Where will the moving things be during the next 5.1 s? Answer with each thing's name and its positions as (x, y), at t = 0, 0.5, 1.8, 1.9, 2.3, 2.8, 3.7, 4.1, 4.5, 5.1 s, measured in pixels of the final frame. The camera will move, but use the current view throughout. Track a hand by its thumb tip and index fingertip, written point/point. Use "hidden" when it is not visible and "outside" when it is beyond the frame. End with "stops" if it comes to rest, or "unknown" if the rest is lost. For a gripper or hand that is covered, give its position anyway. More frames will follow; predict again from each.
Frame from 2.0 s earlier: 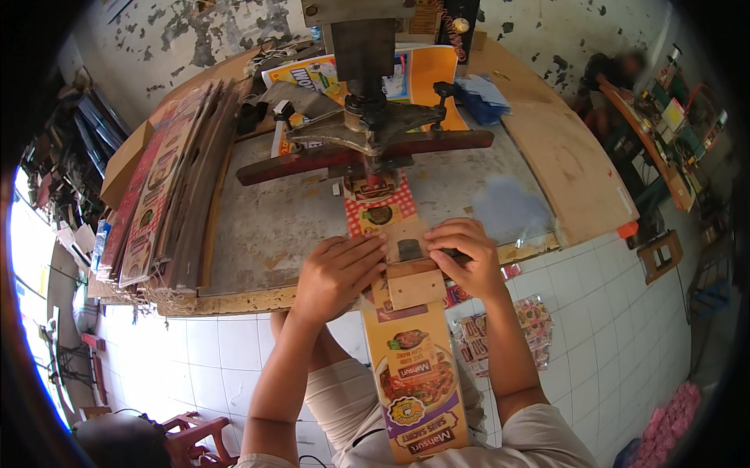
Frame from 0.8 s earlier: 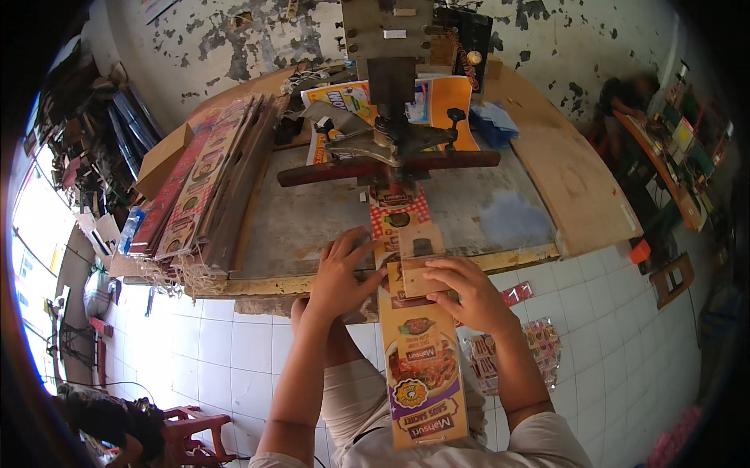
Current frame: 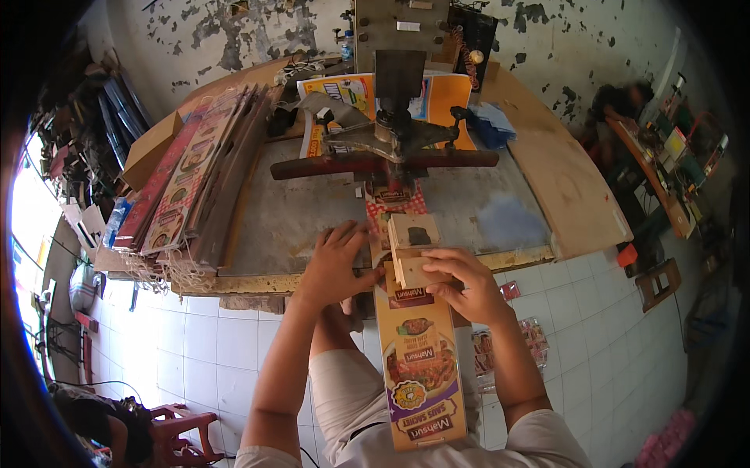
wooden jig block with dark metal plate: (416, 249) (398, 218) (393, 207) stops
left hand: (378, 272)/(368, 236) (377, 272)/(369, 238) (378, 274)/(371, 240) (379, 274)/(371, 240) (379, 274)/(372, 239) (374, 268)/(371, 228) (372, 258)/(370, 226) (372, 257)/(368, 225) (373, 257)/(366, 219) (374, 258)/(365, 217)
right hand: (429, 290)/(425, 266) (407, 246)/(404, 227) (403, 225)/(400, 210) (405, 225)/(401, 209) (406, 222)/(404, 207) (423, 215)/(418, 199) stops

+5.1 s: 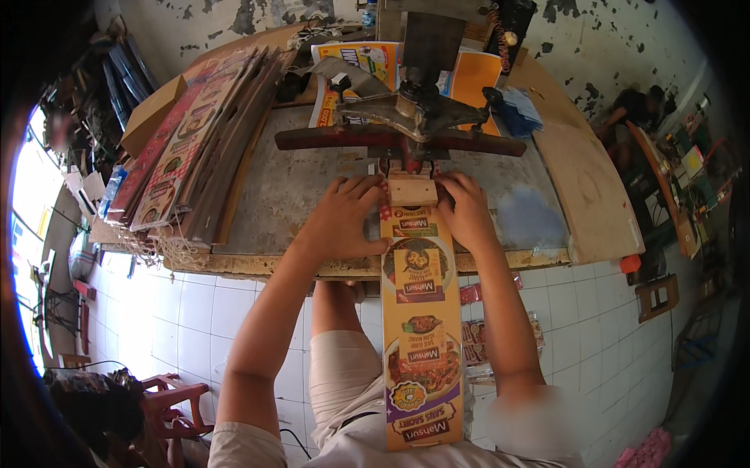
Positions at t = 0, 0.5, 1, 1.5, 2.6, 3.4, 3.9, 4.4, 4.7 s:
wooden jig block with dark metal plate: (412, 188) (412, 188) (472, 229) (559, 216) stops
left hand: (383, 241)/(377, 196) (385, 240)/(389, 195) (352, 273)/(351, 250) (352, 284)/(339, 260) (351, 285)/(338, 267) stops
right hand: (442, 199)/(438, 182) (428, 204)/(430, 186) (483, 266)/(496, 248) (560, 232)/(570, 226) (469, 281)/(476, 257) stops

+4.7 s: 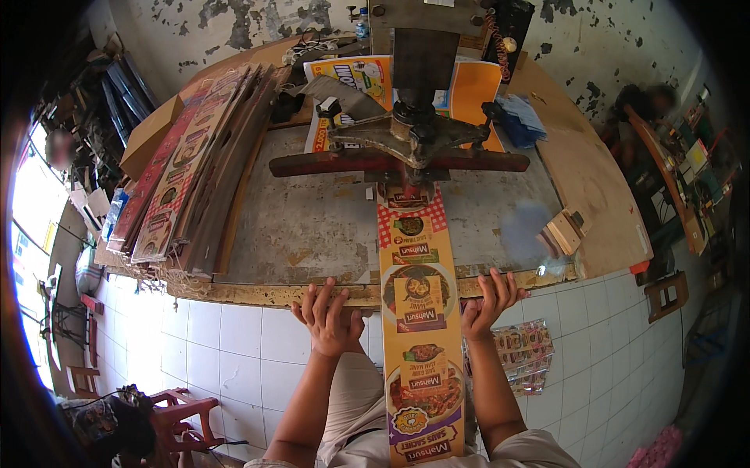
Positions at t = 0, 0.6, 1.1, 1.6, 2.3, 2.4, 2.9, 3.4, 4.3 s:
long yellow printed Mahsuri cardboard strip: (421, 331) (421, 331) (421, 331) (421, 331) (422, 324) (423, 309) (417, 274) (417, 276) (416, 280)
left hand: (356, 308)/(342, 291) (356, 309)/(342, 292) (356, 308)/(343, 289) (388, 325)/(374, 297) (399, 330)/(392, 297) (394, 321)/(391, 285) (381, 305)/(390, 272) (373, 302)/(388, 273) (377, 298)/(388, 275)
right hand: (474, 303)/(480, 278) (473, 303)/(480, 278) (473, 300)/(481, 276) (473, 299)/(474, 275) (446, 301)/(449, 269) (445, 290)/(450, 258) (435, 252)/(441, 220) stops

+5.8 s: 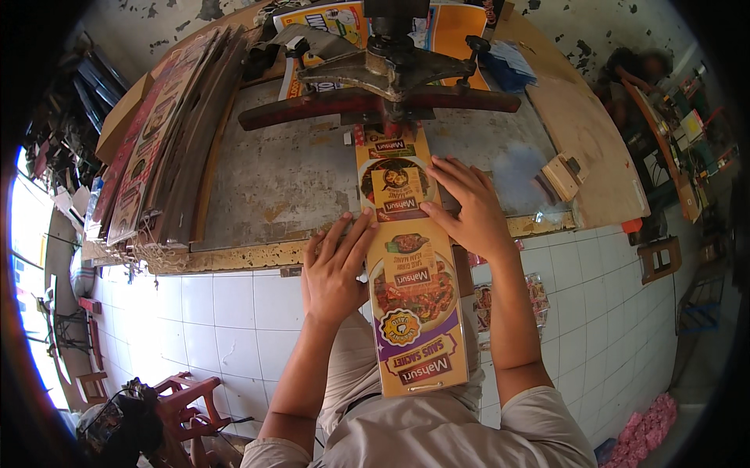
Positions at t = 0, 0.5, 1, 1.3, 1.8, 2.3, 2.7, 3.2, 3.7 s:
wooden jig block with dark metal plate: (561, 177) (561, 177) (561, 177) (561, 177) (560, 177) (543, 170) (430, 218) stops
left hand: (381, 259)/(372, 225) (380, 258)/(372, 225) (364, 252)/(374, 225) stops

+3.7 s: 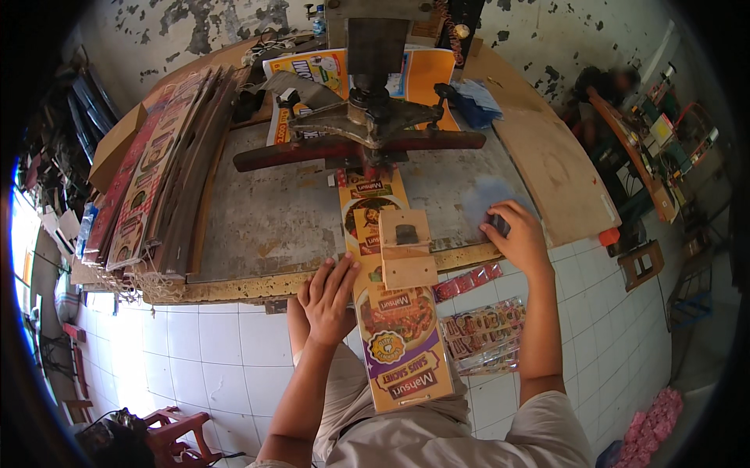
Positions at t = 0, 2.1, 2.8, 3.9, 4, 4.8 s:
right hand: (486, 227)/(492, 214) (415, 235)/(401, 203) (407, 249)/(403, 202) (427, 245)/(433, 204) (433, 250)/(435, 214) (428, 253)/(432, 214)

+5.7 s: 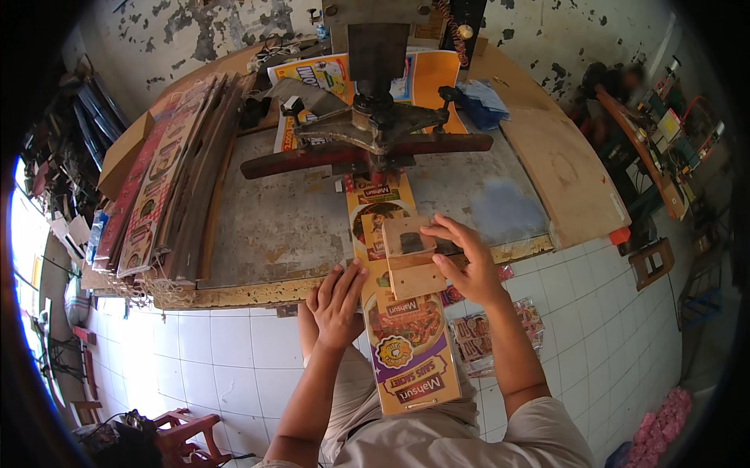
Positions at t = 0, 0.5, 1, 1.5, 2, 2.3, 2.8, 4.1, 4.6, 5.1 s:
wooden jig block with dark metal plate: (414, 256) (413, 257) (413, 257) (413, 257) (411, 257) (413, 257) (412, 257) (377, 203) stops
left hand: (364, 296)/(361, 270) (369, 309)/(374, 280) (371, 311)/(386, 281) (367, 312)/(382, 281) (361, 301)/(375, 280) (367, 298)/(376, 278) (370, 297)/(375, 277) (375, 298)/(376, 279) (373, 297)/(375, 283) (374, 297)/(373, 285)
right hand: (434, 258)/(437, 215) (436, 255)/(434, 217) (435, 256)/(432, 217) (439, 259)/(437, 230) (419, 303)/(416, 276) (421, 299)/(433, 245) (422, 296)/(435, 238) (382, 222)/(381, 201) (391, 222)/(389, 206) (390, 221)/(390, 204)

